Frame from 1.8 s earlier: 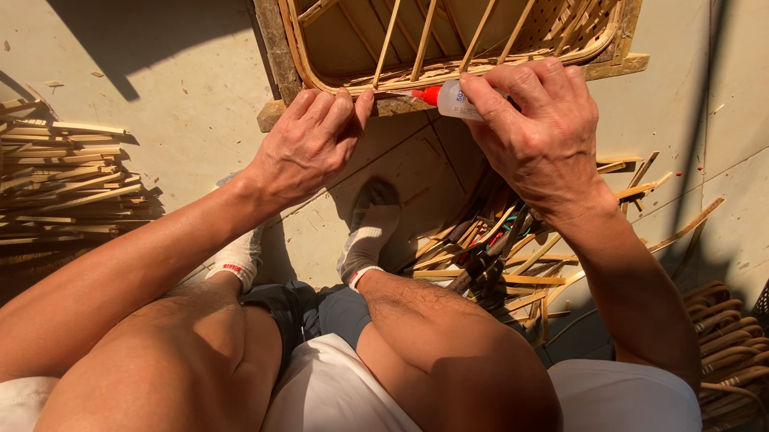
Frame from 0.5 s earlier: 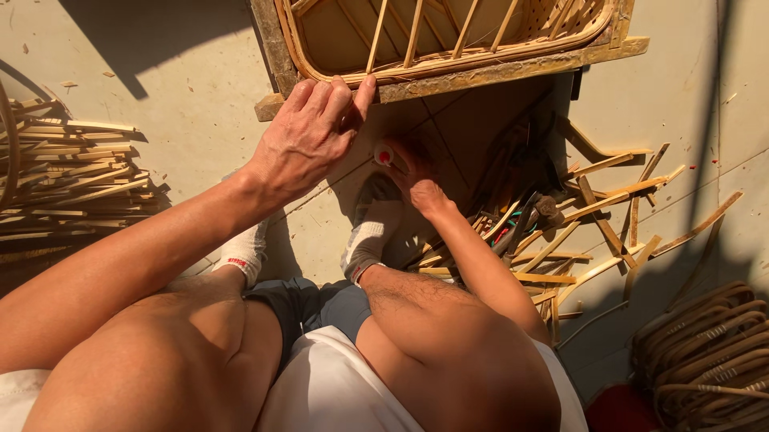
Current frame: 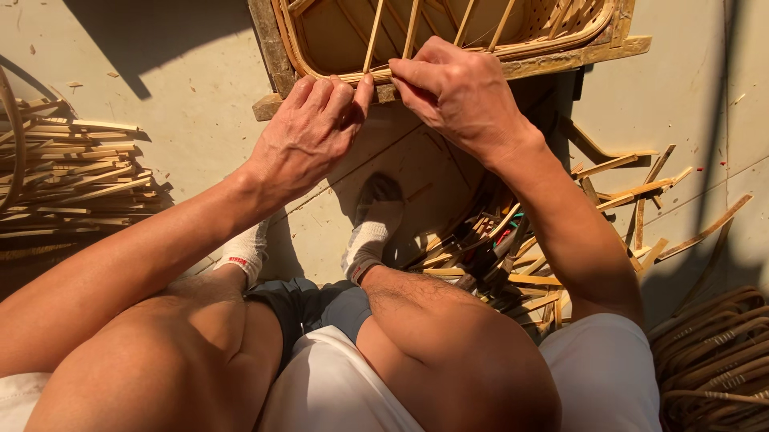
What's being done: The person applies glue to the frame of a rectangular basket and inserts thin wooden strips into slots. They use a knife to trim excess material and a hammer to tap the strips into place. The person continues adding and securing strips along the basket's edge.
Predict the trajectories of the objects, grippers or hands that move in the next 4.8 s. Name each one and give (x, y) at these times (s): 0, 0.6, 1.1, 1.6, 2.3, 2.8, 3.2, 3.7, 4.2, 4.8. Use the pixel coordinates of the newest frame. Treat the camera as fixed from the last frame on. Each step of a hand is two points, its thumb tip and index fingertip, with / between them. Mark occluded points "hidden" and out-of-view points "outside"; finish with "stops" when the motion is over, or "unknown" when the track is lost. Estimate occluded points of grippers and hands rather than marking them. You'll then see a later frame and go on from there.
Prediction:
small glue bottle with red cap: hidden hidden hidden (436, 170) (443, 85) hidden hidden hidden hidden (411, 87)
wide basket in pale wooden mold: (445, 26) outside (334, 40) (352, 37) (398, 22) (444, 26) (445, 38) (450, 34) (441, 26) (440, 26)
left hand: (345, 125)/(367, 74) (342, 126)/(360, 77) (335, 121)/(360, 67) (336, 112)/(359, 59) (320, 120)/(340, 74) (320, 112)/(336, 72) (321, 110)/(333, 78) (317, 91)/(315, 76) (336, 90)/(345, 78) (301, 68)/(306, 60)
right hand: (400, 80)/(395, 66) (398, 82)/(390, 80) (385, 90)/(386, 87) (374, 57)/(374, 50) (383, 63)/(387, 70) (389, 69)/(388, 67) (370, 126)/(368, 108) (433, 168)/(436, 129) (447, 93)/(434, 64) (438, 101)/(427, 71)

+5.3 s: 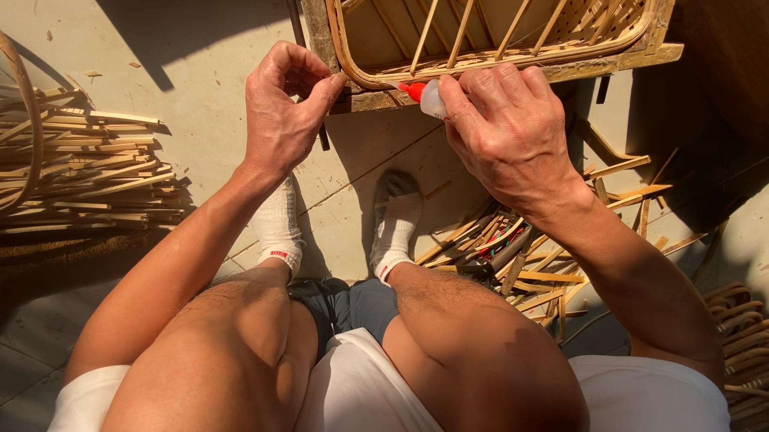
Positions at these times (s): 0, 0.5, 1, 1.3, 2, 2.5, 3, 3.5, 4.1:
small glue bottle with red cap: (433, 97) (432, 101) (426, 107) (416, 111) (500, 107) (469, 90) (558, 117) (551, 100) (552, 134)
wide basket in pale wooden mold: (487, 30) (484, 32) (492, 26) (490, 27) (480, 25) (475, 25) (453, 18) (450, 5) outside
left hand: (338, 77)/(322, 78) (339, 79)/(322, 75) (335, 81)/(316, 76) (336, 77)/(316, 73) (369, 112)/(385, 92) (362, 117)/(383, 84) (355, 119)/(355, 81) (343, 114)/(311, 81) (344, 127)/(310, 93)
right hand: (461, 107)/(451, 83) (457, 119)/(450, 87) (443, 128)/(436, 90) (402, 127)/(423, 112) (495, 123)/(511, 87) (493, 110)/(491, 74) (542, 135)/(574, 102) (562, 120)/(585, 86) (543, 151)/(570, 127)

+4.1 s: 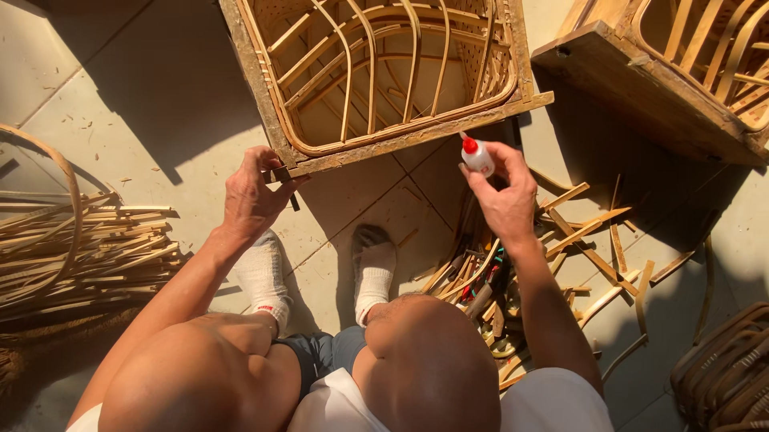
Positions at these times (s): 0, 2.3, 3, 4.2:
small glue bottle with red cap: (477, 156) hidden (408, 215) (408, 215)
wide basket in pale wooden mold: (379, 58) (338, 21) (346, 26) (364, 33)
left hand: (306, 179)/(272, 157) outside (300, 155)/(308, 127) (298, 161)/(260, 115)
right hand: (468, 170)/(483, 147) (307, 124)/(317, 123) (329, 142)/(335, 165) (523, 70)/(527, 81)

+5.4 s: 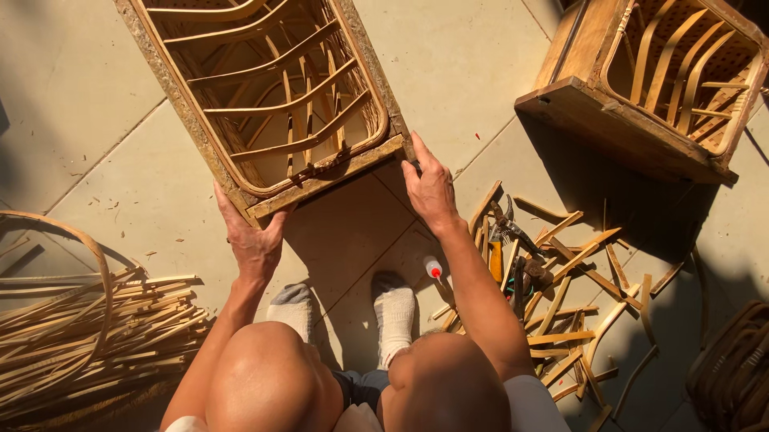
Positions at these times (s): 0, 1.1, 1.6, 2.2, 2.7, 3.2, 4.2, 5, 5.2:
wide basket in pale wooden mold: (264, 78) outside outside (240, 11) hidden hidden hidden hidden hidden
narrow basket in brown wooden mold: (655, 78) (655, 78) (678, 83) (501, 129) (398, 162) (379, 203) (368, 166) (375, 171) (370, 182)
left hand: (283, 211)/(212, 181) (239, 4)/outside outside (360, 105)/(366, 41) (309, 203)/(307, 168) (323, 251)/(316, 231) (308, 241)/(308, 224) (308, 236)/(317, 220) (320, 247)/(322, 234)
right hand: (404, 162)/(416, 129) (478, 123)/(487, 106) (584, 67)/(599, 86) (409, 178)/(429, 172) (356, 256)/(371, 232) (412, 288)/(435, 269) (537, 188)/(540, 187) (498, 296)/(518, 291) (497, 300)/(517, 286)

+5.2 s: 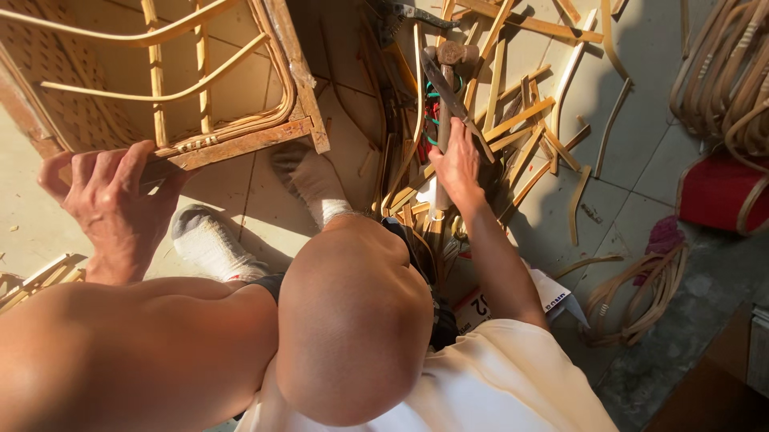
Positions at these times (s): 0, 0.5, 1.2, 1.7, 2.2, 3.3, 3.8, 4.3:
narrow basket in brown wooden mold: (156, 66) (175, 92) (170, 95) (141, 69) (152, 41) (156, 44) (152, 55) (167, 74)
hammer with dark wooden handle: (445, 120) (464, 170) (260, 96) (329, 57) outside hidden hidden hidden
left hand: (169, 178)/(149, 161) (75, 148)/(17, 116) (72, 140)/(39, 111) (55, 135)/(27, 108) (32, 68)/(18, 44) (25, 45)/outside (45, 77)/(18, 45) (78, 124)/(61, 97)
right hand: (436, 148)/(452, 122) (479, 170)/(480, 173) (335, 85)/(343, 92) outside outside unknown

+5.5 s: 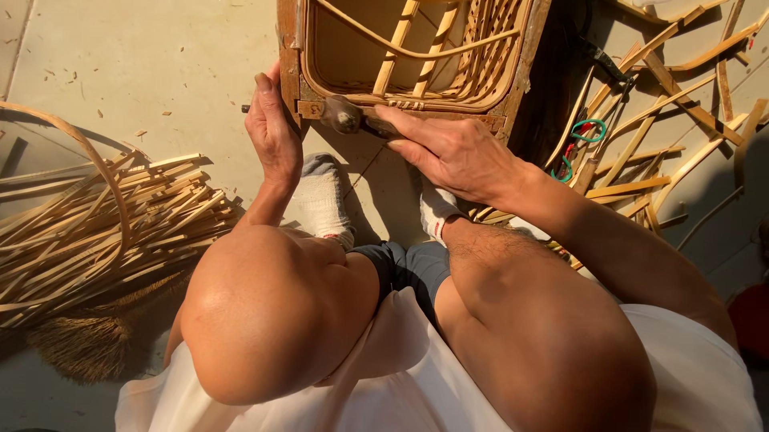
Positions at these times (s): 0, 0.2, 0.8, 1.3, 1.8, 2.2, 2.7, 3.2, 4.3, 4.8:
narrow basket in brown wooden mold: (408, 42) (423, 55) (419, 44) (413, 39) (411, 33) (410, 20) (400, 23) (401, 26) (417, 28) (407, 29)
hammer with dark wooden handle: (373, 125) (483, 144) (542, 151) (529, 135) (536, 173) (472, 172) stops
knife with wooden handle: (597, 154) (597, 154) (597, 154) (597, 154) (597, 154) (597, 154) (590, 142) (608, 161) (602, 170) hidden
green-handled scissors: (577, 146) (577, 146) (577, 146) (577, 146) (577, 146) (577, 146) (577, 146) (577, 146) (574, 156) (602, 131)
red-handled cutters: (567, 156) (567, 156) (567, 156) (567, 156) (567, 156) (567, 156) (567, 156) (567, 156) (567, 156) (583, 134)
left hand: (260, 83)/(280, 54) (314, 105)/(285, 56) (324, 116)/(380, 95) (327, 113)/(369, 84) (303, 51)/outside (301, 35)/(295, 13) (290, 39)/(281, 8) (289, 45)/(280, 23) (301, 50)/(290, 35) (301, 49)/(275, 2)
right hand: (400, 145)/(386, 101) (480, 172)/(484, 130) (523, 166)/(534, 135) (519, 155)/(524, 126) (513, 190)/(520, 178) (460, 190)/(471, 179) (557, 165)/(579, 159) (566, 151)/(579, 140) (539, 163)/(549, 159) (541, 157)/(575, 139)

